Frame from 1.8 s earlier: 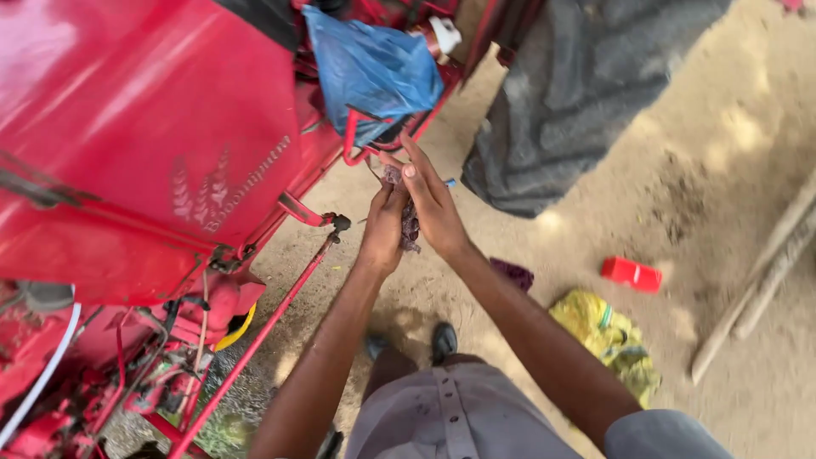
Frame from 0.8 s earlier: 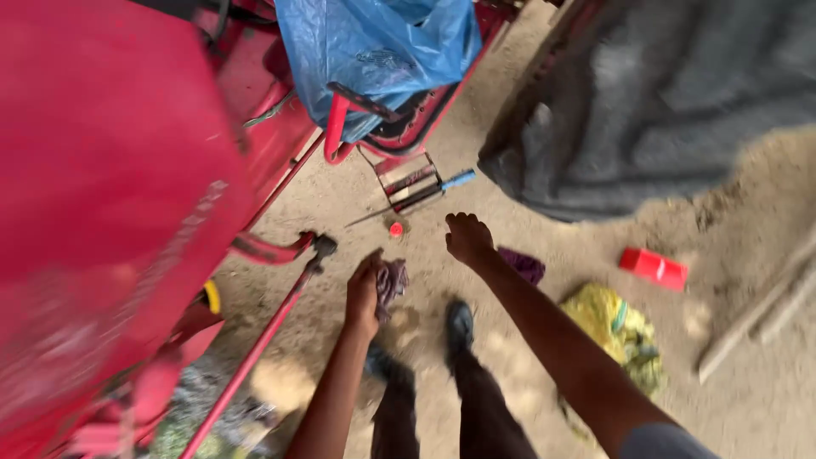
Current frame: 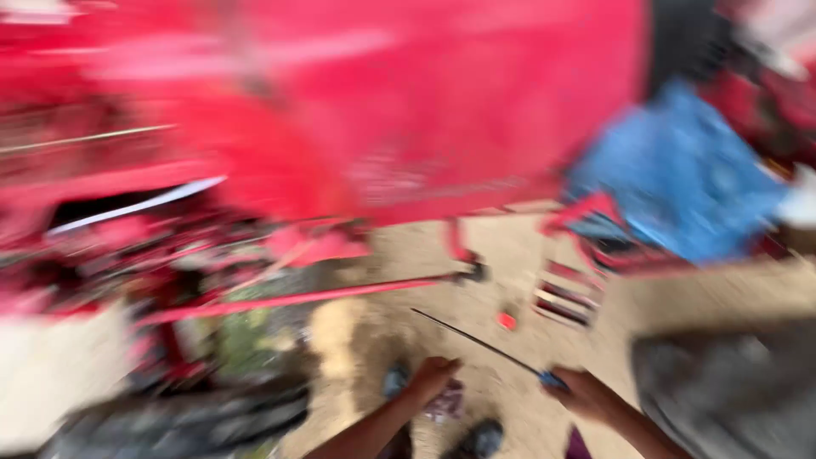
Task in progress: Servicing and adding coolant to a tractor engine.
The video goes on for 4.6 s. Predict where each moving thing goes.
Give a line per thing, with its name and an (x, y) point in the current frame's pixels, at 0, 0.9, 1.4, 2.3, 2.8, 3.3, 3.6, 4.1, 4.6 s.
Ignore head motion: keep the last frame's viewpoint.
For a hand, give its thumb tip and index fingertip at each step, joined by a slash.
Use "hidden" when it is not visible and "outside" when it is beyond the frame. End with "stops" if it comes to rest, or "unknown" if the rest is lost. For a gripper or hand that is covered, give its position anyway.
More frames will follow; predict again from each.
mauve cleaning rag: (445, 400) (91, 129) (83, 129) (92, 129) hidden hidden hidden hidden (108, 113)
long blue-handled screwdriver: (491, 348) (193, 141) (193, 143) (175, 135) (171, 133) (189, 142) (181, 129) (189, 137) (151, 118)
left hand: (446, 363)/(452, 360) (43, 95)/(51, 86) (37, 91)/(43, 79) (45, 95)/(56, 85) (36, 96)/(43, 84) (30, 94)/(38, 81) (43, 99)/(29, 79) (23, 108)/(2, 76) (44, 80)/(57, 82)
right hand: (538, 389)/(546, 386) (99, 185)/(116, 160) (72, 170)/(79, 139) (29, 159)/(33, 126) (32, 158)/(41, 123) (49, 143)/(71, 140) (63, 146)/(62, 117) (43, 143)/(69, 141) (9, 154)/outside

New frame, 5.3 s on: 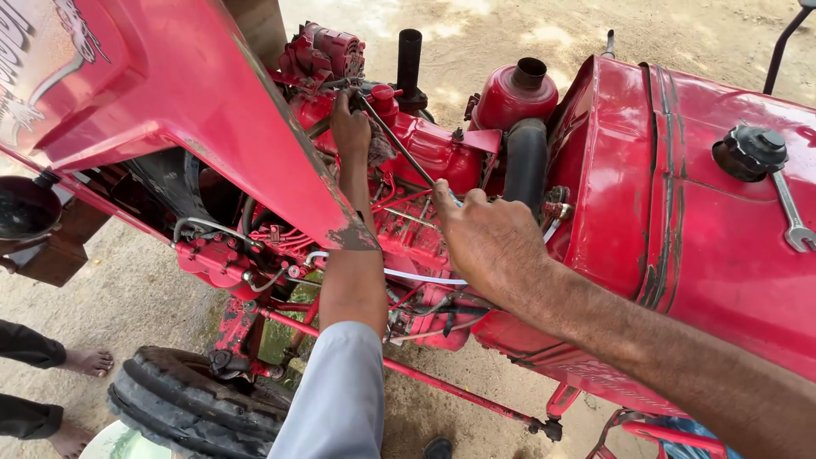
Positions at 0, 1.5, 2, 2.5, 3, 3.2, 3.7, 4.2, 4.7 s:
mauve cleaning rag: (380, 144) (381, 146) (380, 159) (381, 160) (382, 159) (384, 156) (380, 166) (386, 165) (381, 172)
long blue-handled screwdriver: (422, 172) (424, 159) (415, 164) (415, 161) (422, 157) (428, 157) (419, 164) (428, 163) (454, 179)
left hand: (356, 110)/(357, 89) (361, 110)/(358, 92) (361, 102)/(357, 92) (362, 114)/(362, 92) (362, 113)/(362, 93) (362, 109)/(362, 90) (368, 112)/(363, 93) (372, 114)/(369, 95) (375, 121)/(367, 102)
right hand: (458, 231)/(446, 179) (454, 192)/(449, 167) (444, 222)/(434, 171) (449, 223)/(436, 166) (446, 193)/(437, 166) (450, 184)/(443, 164) (458, 227)/(432, 177) (462, 226)/(446, 170) (473, 216)/(465, 211)

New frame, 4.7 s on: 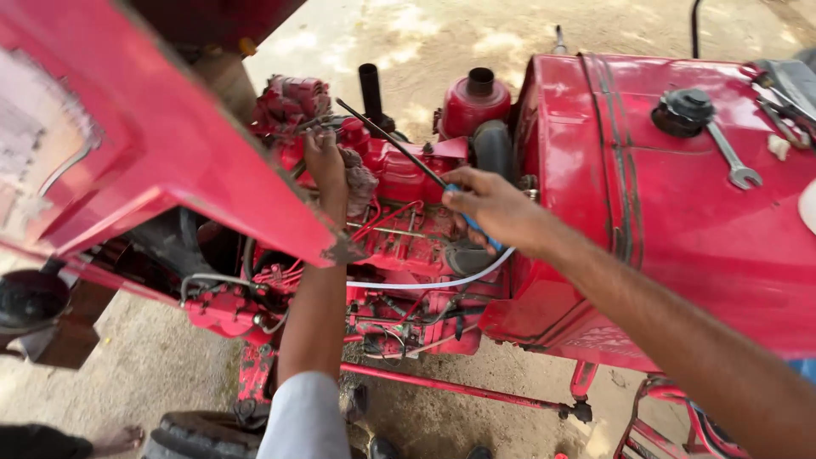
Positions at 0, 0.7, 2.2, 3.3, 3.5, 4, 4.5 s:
mauve cleaning rag: (358, 182) (619, 332) hidden (298, 166) (294, 167) (291, 162) (287, 163)
long blue-handled screwdriver: (423, 168) (664, 330) hidden hidden hidden hidden hidden
left hand: (341, 136)/(328, 120) (708, 285)/(709, 288) outside (277, 177)/(265, 153) (277, 173)/(266, 151) (259, 168)/(246, 154) (261, 174)/(255, 162)
right hand: (449, 197)/(441, 195) (657, 399)/(659, 377) (708, 422)/(677, 391) (312, 169)/(308, 166) (306, 174)/(297, 167) (292, 163)/(290, 157) (357, 183)/(352, 179)

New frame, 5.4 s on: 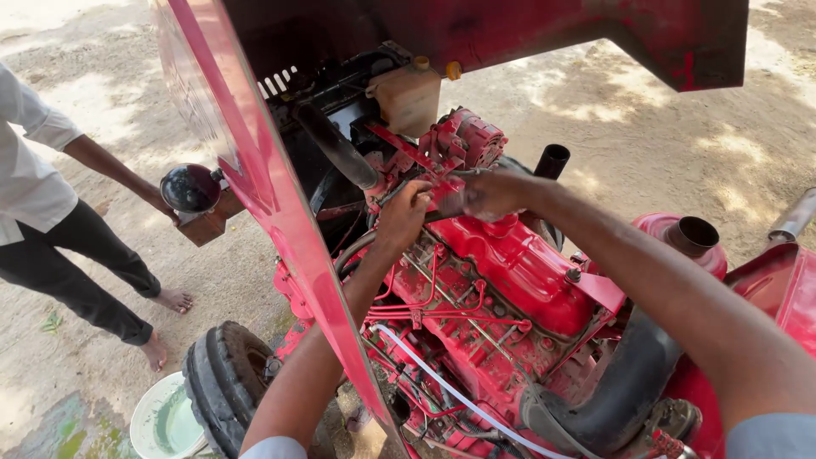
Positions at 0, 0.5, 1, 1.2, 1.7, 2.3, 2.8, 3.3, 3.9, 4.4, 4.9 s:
mauve cleaning rag: (454, 195) (465, 150) (442, 144) (419, 147) (425, 163) (432, 180) (450, 196) (476, 218) (461, 197) (464, 181) (468, 172)
left hand: (428, 197)/(432, 187) (418, 199)/(420, 191) (415, 152)/(419, 143) (422, 157)/(429, 143) (412, 164)/(418, 158) (354, 201)/(363, 193) (396, 228)/(400, 215) (405, 237)/(415, 227) (419, 190)/(420, 204) (320, 90)/(314, 77) (289, 57)/(277, 50)
right hand: (464, 203)/(474, 199) (467, 139)/(468, 136) (437, 127)/(434, 119) (430, 132)/(423, 123) (452, 204)/(453, 193) (448, 188)/(446, 179) (446, 196)/(445, 186) (453, 186)/(460, 175) (468, 179)/(469, 171) (451, 145)/(450, 146) (458, 151)/(461, 165)

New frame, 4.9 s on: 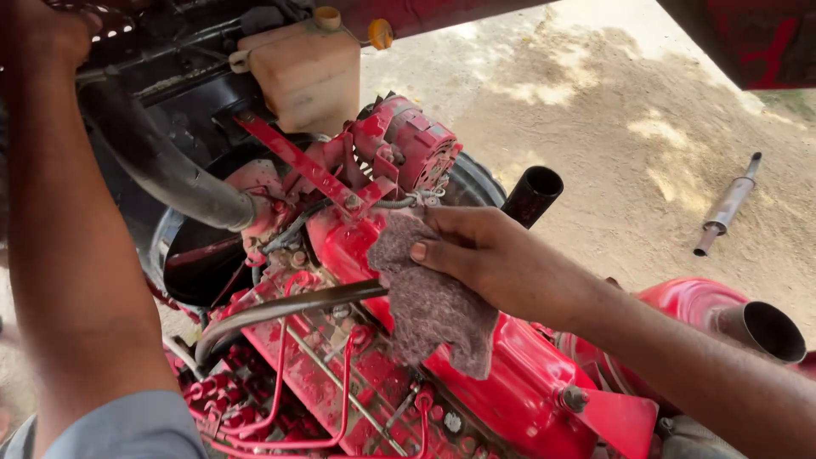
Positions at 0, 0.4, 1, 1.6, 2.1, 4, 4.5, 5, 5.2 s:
mauve cleaning rag: (431, 293) (433, 251) (403, 100) (327, 91) (337, 69) (507, 221) (622, 354) outside outside
metal radiator cap with chain: hidden hidden (283, 42) (292, 47) (299, 52) hidden hidden hidden hidden
right hand: (411, 255)/(418, 270) (417, 192)/(423, 218) (405, 44)/(394, 50) (320, 60)/(317, 37) (346, 21)/outside (557, 136)/(542, 112) outside unknown

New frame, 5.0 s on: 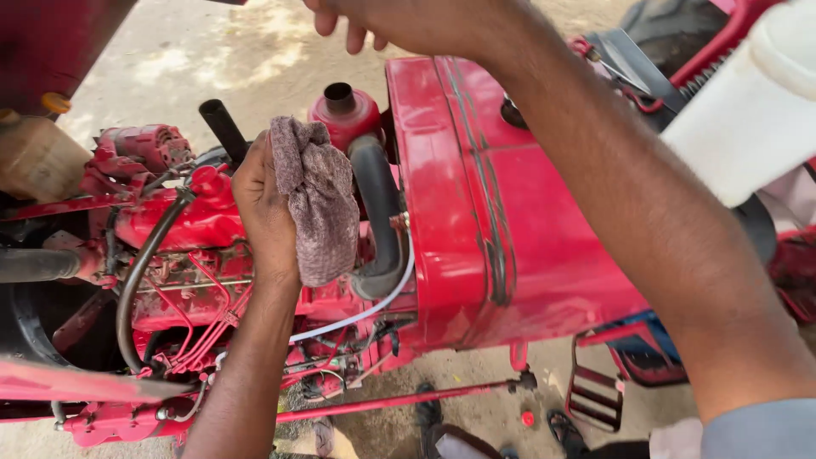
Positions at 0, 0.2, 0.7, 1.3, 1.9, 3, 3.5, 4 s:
mauve cleaning rag: (314, 198) (366, 172) (578, 223) hidden hidden (481, 157) (481, 157) hidden
white plastic container: (750, 108) (750, 108) (750, 108) (750, 108) (750, 108) (736, 144) (480, 300) (313, 402)
left hand: (280, 145)/(298, 136) (332, 121)/(349, 114) (576, 215)/(619, 179) (606, 334)/(600, 326) (608, 361)/(619, 344) (472, 218)/(465, 167) (519, 227)/(487, 163) outside
right hand: outside/(324, 22) (399, 96)/(392, 88) (640, 212)/(638, 212) (615, 321)/(642, 312) (615, 349)/(642, 345) (788, 144)/outside unknown

